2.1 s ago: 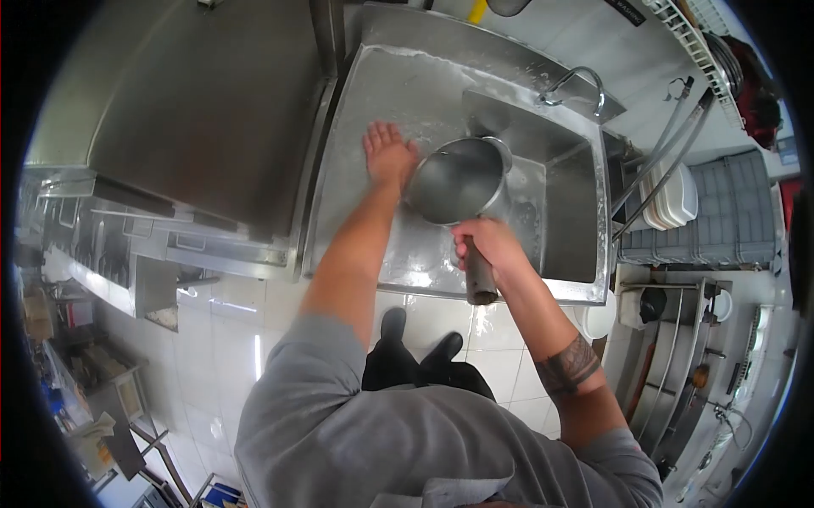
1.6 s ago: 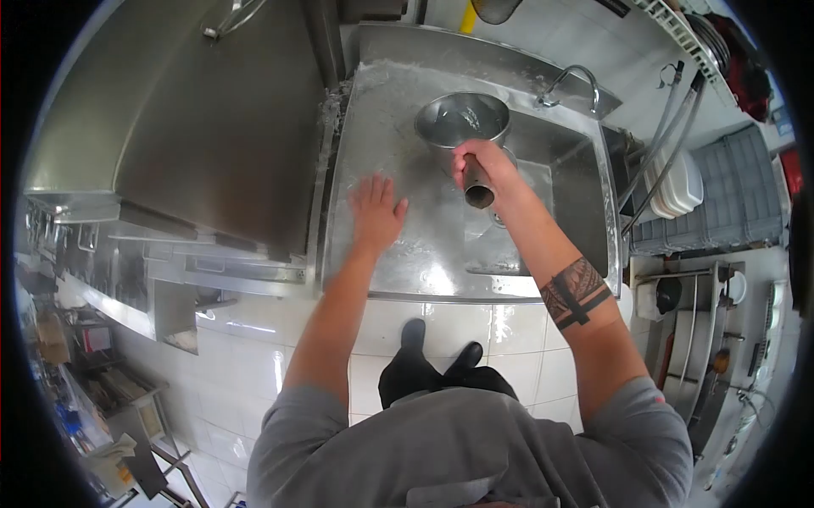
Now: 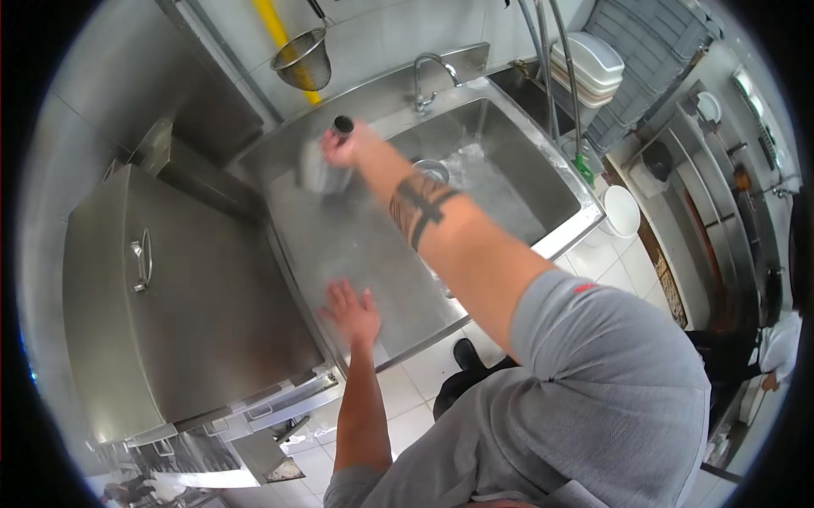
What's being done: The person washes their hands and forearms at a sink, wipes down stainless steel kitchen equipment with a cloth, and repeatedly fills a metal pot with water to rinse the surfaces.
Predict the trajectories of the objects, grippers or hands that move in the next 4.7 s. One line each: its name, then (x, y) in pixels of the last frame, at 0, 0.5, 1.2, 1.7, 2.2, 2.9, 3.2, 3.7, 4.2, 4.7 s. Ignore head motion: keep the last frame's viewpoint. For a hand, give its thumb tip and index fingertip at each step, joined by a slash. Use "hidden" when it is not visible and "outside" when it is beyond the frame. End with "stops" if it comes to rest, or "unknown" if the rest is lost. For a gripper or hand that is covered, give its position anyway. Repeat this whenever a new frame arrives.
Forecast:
metal saucepan with tubular handle: (326, 165) (490, 174) (690, 169) (737, 233) (768, 206) (720, 187) (707, 173) (727, 154) (727, 154) (701, 202)
left hand: (366, 294)/(342, 282) (367, 294)/(343, 282) (551, 217)/(537, 220) (602, 189)/(577, 198) (611, 153)/(604, 150) (693, 215)/(690, 219) (689, 221)/(682, 223) (693, 236)/(685, 242) (668, 336)/(661, 338) (655, 321)/(642, 323)
right hand: (338, 125)/(333, 131) (495, 191)/(498, 195) (687, 219)/(688, 210) (730, 250)/(731, 250) (763, 216)/(765, 219) (717, 190)/(715, 192) (709, 181)/(709, 182) (729, 161)/(731, 165) (730, 157)/(733, 163) (705, 202)/(709, 207)

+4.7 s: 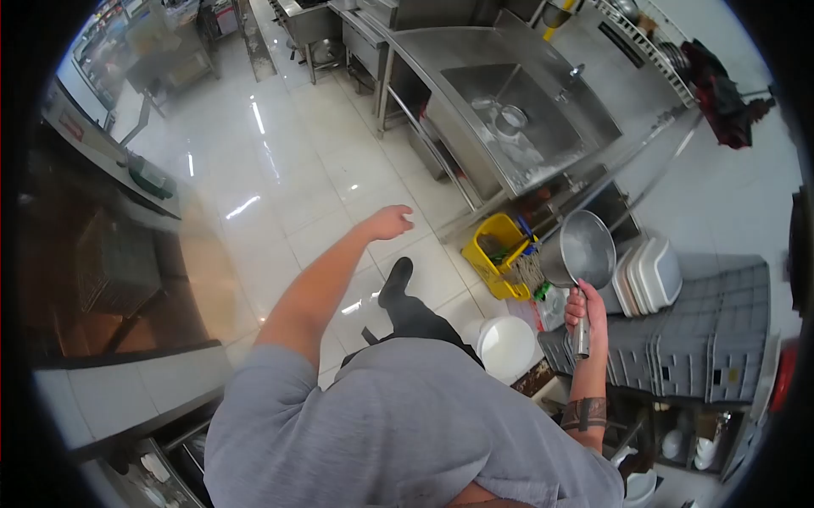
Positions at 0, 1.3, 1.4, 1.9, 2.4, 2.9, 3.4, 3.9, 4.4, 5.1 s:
metal saucepan with tubular handle: (579, 253) (388, 54) (384, 58) (387, 30) (451, 69) (528, 182) (421, 174) (419, 114) (369, 172) (436, 142)
left hand: (410, 225)/(408, 214) (285, 95)/(288, 99) (308, 88)/(312, 91) (403, 39)/(408, 32) (446, 107)/(470, 101) (510, 194)/(522, 197) (360, 157)/(359, 159) (259, 132)/(260, 133) (254, 135)/(256, 137) (243, 134)/(248, 134)
right hand: (581, 280)/(579, 292) (382, 61)/(380, 64) (378, 65)/(376, 67) (372, 37)/(370, 38) (433, 74)/(432, 74) (512, 188)/(509, 188) (411, 179)/(407, 180) (419, 119)/(417, 119) (366, 170)/(365, 169) (428, 145)/(429, 148)

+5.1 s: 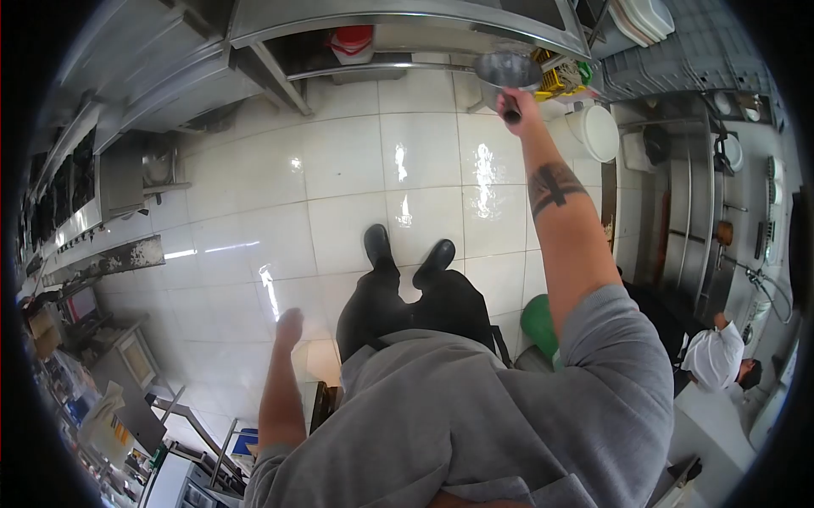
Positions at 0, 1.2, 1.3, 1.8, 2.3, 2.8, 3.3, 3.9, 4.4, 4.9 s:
metal saucepan with tubular handle: (507, 77) (457, 140) (460, 169) (338, 85) (545, 228) (663, 263) (692, 209) (741, 213) (704, 214) (704, 184)
left hand: (300, 316)/(298, 308) (304, 323)/(302, 317) (304, 322)/(305, 318) (305, 344)/(306, 340) (331, 326)/(329, 322) (460, 218)/(451, 221) (553, 188)/(549, 188) (667, 126)/(662, 124) (667, 198)/(662, 195) (673, 192)/(667, 192)
right hand: (506, 88)/(506, 90) (470, 162)/(467, 165) (459, 188)/(458, 189) (303, 94)/(306, 94) (529, 238)/(530, 238) (642, 284)/(641, 282) (686, 226)/(683, 226) (735, 219)/(734, 221) (699, 216)/(698, 218) (703, 192)/(700, 189)

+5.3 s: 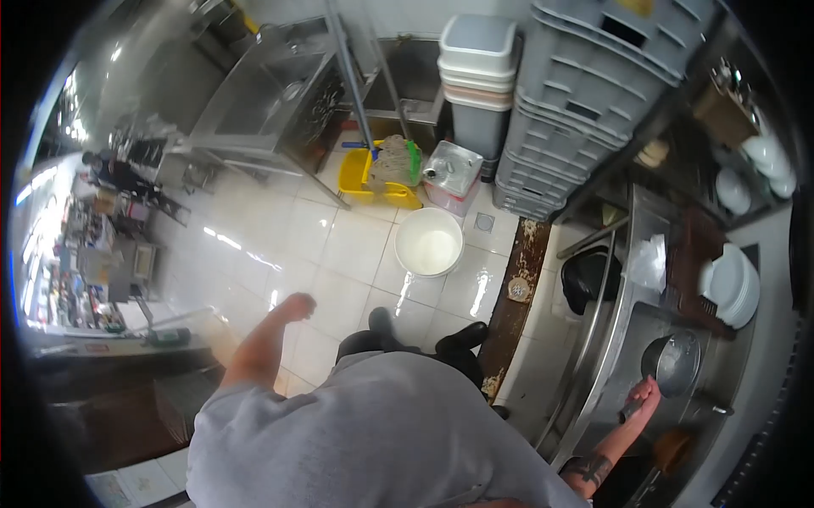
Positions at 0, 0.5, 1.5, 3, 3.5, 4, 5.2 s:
metal saucepan with tubular handle: (670, 364) (507, 295) (256, 121) (270, 110) (330, 179) (310, 130) (305, 89)
left hand: (311, 308)/(314, 308) (280, 328)/(281, 326) (278, 137)/(275, 119) (299, 101)/(296, 89) (286, 134)/(284, 119) (283, 133)/(282, 120) (293, 111)/(292, 91)
right hand: (651, 375)/(650, 389) (503, 336)/(509, 355) (259, 139)/(261, 139) (260, 135)/(263, 138) (311, 194)/(312, 197) (297, 147)/(298, 148) (300, 99)/(298, 100)

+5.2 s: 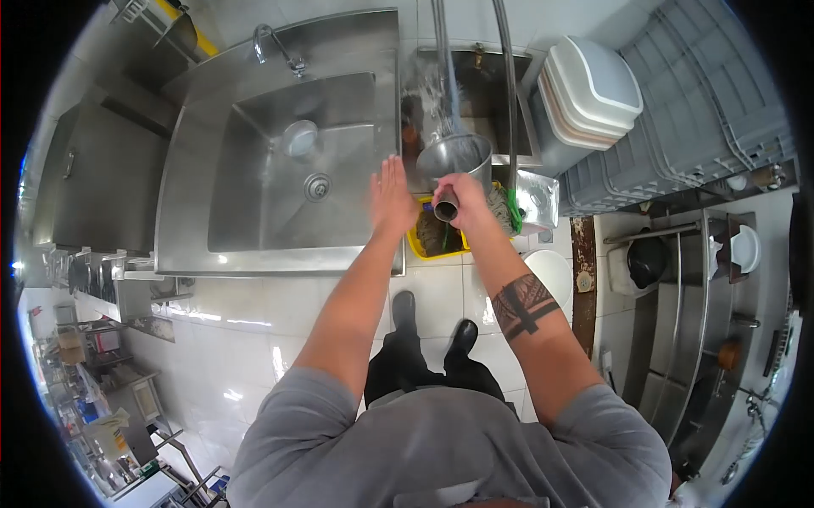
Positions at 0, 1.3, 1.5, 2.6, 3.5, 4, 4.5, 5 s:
metal saucepan with tubular handle: (454, 163) (571, 271) (569, 330) outside (658, 465) (721, 400) (704, 339) (695, 331)
left hand: (407, 194)/(395, 158) (409, 193)/(383, 163) (408, 245)/(391, 212) (510, 331)/(508, 330) (491, 438)/(489, 430) (561, 429)/(554, 424) (585, 471)/(577, 468) (582, 493)/(576, 490)
right hand: (446, 180)/(445, 184) (540, 337)/(552, 321) (554, 383)/(553, 368) outside (648, 468)/(645, 469) (710, 406)/(708, 410) (691, 343)/(690, 346) (690, 336)/(690, 343)

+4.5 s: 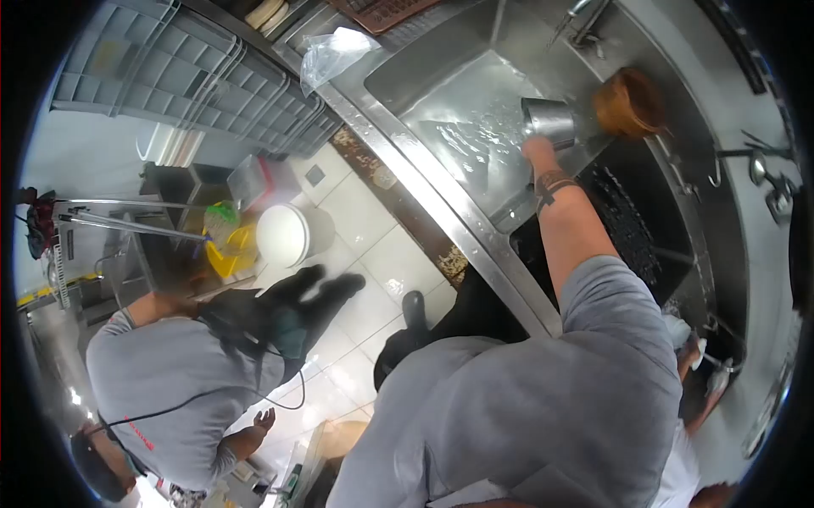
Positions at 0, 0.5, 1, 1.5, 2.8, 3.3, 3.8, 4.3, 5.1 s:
metal saucepan with tubular handle: (547, 123) (479, 132) (370, 115) (161, 280) (132, 373) (94, 326) (113, 348) (126, 370) (148, 382)
left hand: (358, 416)/(358, 411) (417, 442)/(417, 436) (373, 425)/(373, 422) (281, 423)/(283, 420) (221, 434)/(224, 431) (214, 429)/(217, 427) (207, 426)/(208, 422) (196, 426)/(197, 422) (200, 411)/(202, 410)
right hand: (519, 148)/(522, 154) (480, 147)/(485, 157) (383, 109)/(397, 135) (171, 279)/(175, 294) (137, 373)/(137, 372) (98, 329)/(99, 331) (116, 350)/(117, 353) (115, 357)/(115, 362) (151, 386)/(152, 386)

